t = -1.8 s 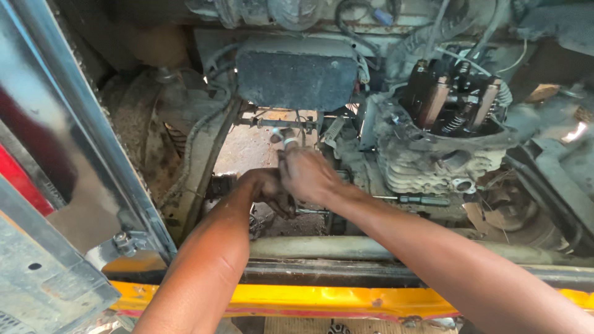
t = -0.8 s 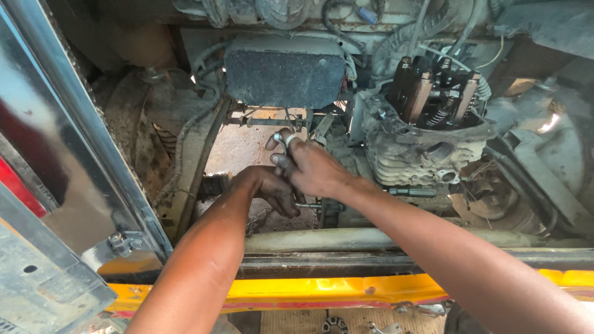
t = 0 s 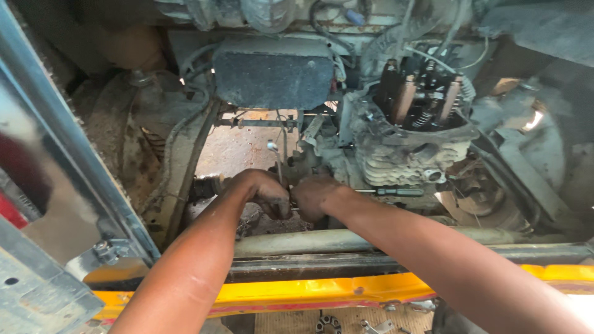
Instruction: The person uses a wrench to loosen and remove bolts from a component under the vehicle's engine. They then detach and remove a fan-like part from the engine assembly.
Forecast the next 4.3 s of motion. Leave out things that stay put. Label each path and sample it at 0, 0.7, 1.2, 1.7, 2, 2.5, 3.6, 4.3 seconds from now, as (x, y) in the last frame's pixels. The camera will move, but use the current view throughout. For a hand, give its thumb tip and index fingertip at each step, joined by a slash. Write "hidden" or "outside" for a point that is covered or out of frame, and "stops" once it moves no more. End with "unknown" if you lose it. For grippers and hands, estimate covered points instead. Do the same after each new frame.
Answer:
L-shaped metal socket wrench: (279, 173) (278, 172) (275, 171) (278, 170) (277, 168) (278, 168) (272, 202) (280, 163)
left hand: (290, 218)/(289, 218) (283, 106)/(283, 136) (279, 108)/(277, 133) (300, 119)/(294, 139) (288, 122)/(279, 139) (287, 119)/(266, 119) (276, 206)/(273, 198) (280, 191)/(287, 179)
right hand: (306, 219)/(309, 208) (310, 212)/(307, 206) (313, 207)/(314, 205) (306, 209)/(301, 204) (304, 202)/(300, 201) (307, 199)/(305, 199) (303, 208)/(301, 206) (294, 211)/(298, 192)

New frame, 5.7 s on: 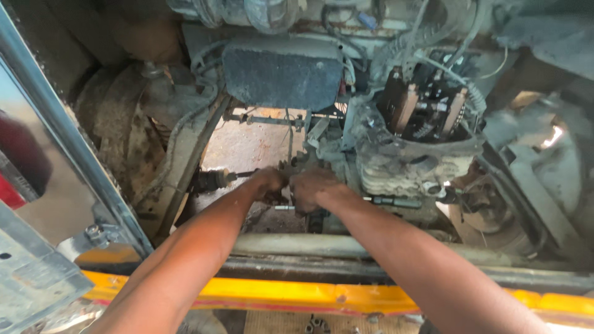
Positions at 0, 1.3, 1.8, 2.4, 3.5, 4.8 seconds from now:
L-shaped metal socket wrench: (281, 201) (264, 200) (256, 166) (265, 203) (276, 164) (270, 182)
left hand: (288, 184)/(287, 188) (272, 202)/(270, 199) (269, 187)/(261, 178) (267, 213)/(266, 213) (283, 182)/(280, 174) (273, 188)/(269, 179)
right hand: (307, 202)/(306, 198) (301, 212)/(304, 197) (301, 206)/(297, 189) (300, 208)/(306, 194) stops

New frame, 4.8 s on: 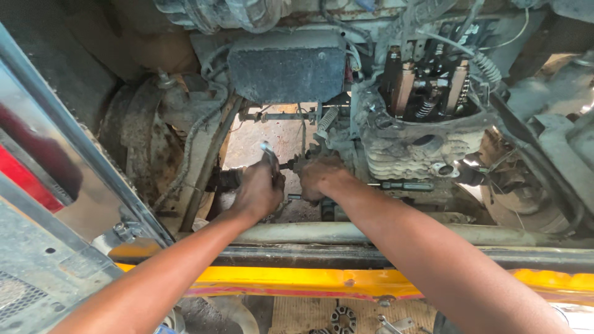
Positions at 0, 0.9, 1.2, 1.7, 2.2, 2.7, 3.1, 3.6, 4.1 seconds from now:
L-shaped metal socket wrench: (275, 173) (270, 172) (283, 154) (293, 174) (297, 170) (302, 172) (291, 172) (292, 156) (301, 172)
left hand: (278, 178)/(274, 170) (285, 187)/(283, 181) (290, 162)/(287, 150) (294, 184)/(295, 191) (291, 191)/(300, 188) (292, 193)/(298, 193) (293, 191)/(303, 179) (294, 193)/(301, 193) (296, 195)/(299, 199)
right hand: (314, 189)/(315, 185) (314, 191)/(317, 183) (315, 187)/(315, 183) (315, 192)/(316, 183) (292, 151)/(302, 151) (290, 160)/(302, 160) (289, 185)/(287, 177) (285, 159)/(291, 151) (301, 163)/(305, 157)

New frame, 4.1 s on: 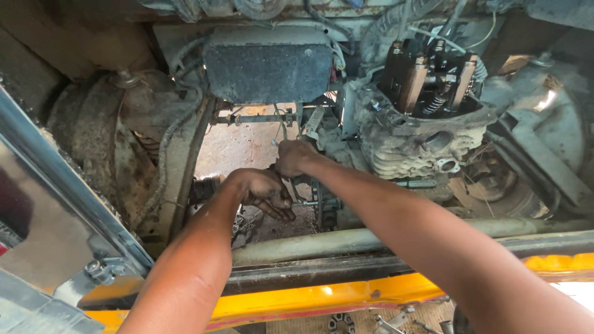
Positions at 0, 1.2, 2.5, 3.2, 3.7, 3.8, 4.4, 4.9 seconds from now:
L-shaped metal socket wrench: (289, 178) (288, 183) (293, 157) (288, 186) (295, 159) (289, 189) (288, 191) (303, 209)
left hand: (287, 204)/(289, 208) (286, 204)/(289, 209) (290, 201)/(290, 209) (287, 207)/(288, 218) (289, 204)/(290, 213) (288, 204)/(289, 211) (289, 203)/(290, 218) (288, 212)/(288, 222)
right hand: (287, 168)/(290, 162) (277, 165)/(287, 161) (288, 159)/(295, 152) (285, 168)/(285, 165) (297, 165)/(299, 155) (293, 203)/(287, 198) (290, 174)/(291, 168) (298, 192)/(298, 188)

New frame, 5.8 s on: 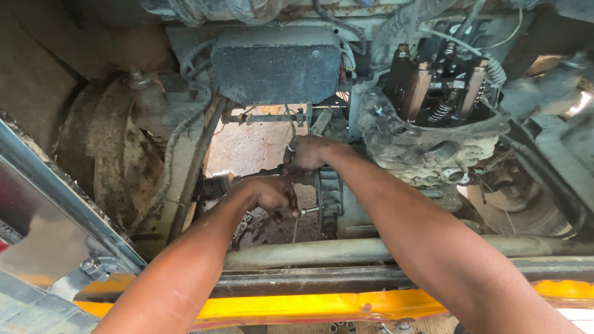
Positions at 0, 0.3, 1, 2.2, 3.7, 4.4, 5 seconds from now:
L-shaped metal socket wrench: (296, 225) (300, 209) (300, 202) (296, 221) stops
left hand: (297, 212)/(292, 217) (292, 205)/(291, 207) (299, 195)/(292, 201) (300, 201)/(293, 207) (299, 207)/(291, 206) (295, 208)/(285, 212) (302, 205)/(288, 212)
right hand: (285, 173)/(292, 153) (291, 174)/(290, 164) (296, 170)/(290, 161) (292, 173)/(294, 160) (294, 170)/(291, 160) (290, 174)/(286, 164) (292, 175)/(288, 166)

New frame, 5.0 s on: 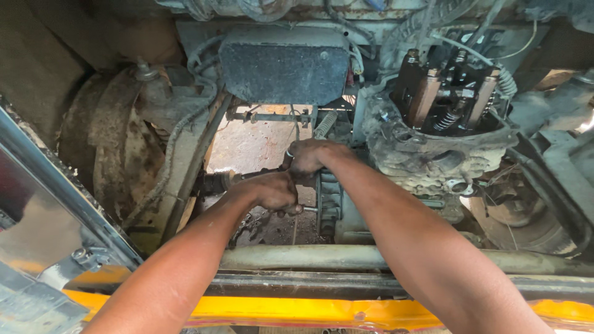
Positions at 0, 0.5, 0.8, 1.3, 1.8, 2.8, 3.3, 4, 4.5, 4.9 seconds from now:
left hand: (301, 208)/(286, 214) (295, 207)/(290, 212) (297, 198)/(288, 208) (297, 201)/(290, 209) (294, 202)/(286, 206) (296, 199)/(289, 208) (289, 202)/(287, 210) (301, 203)/(292, 205) stops

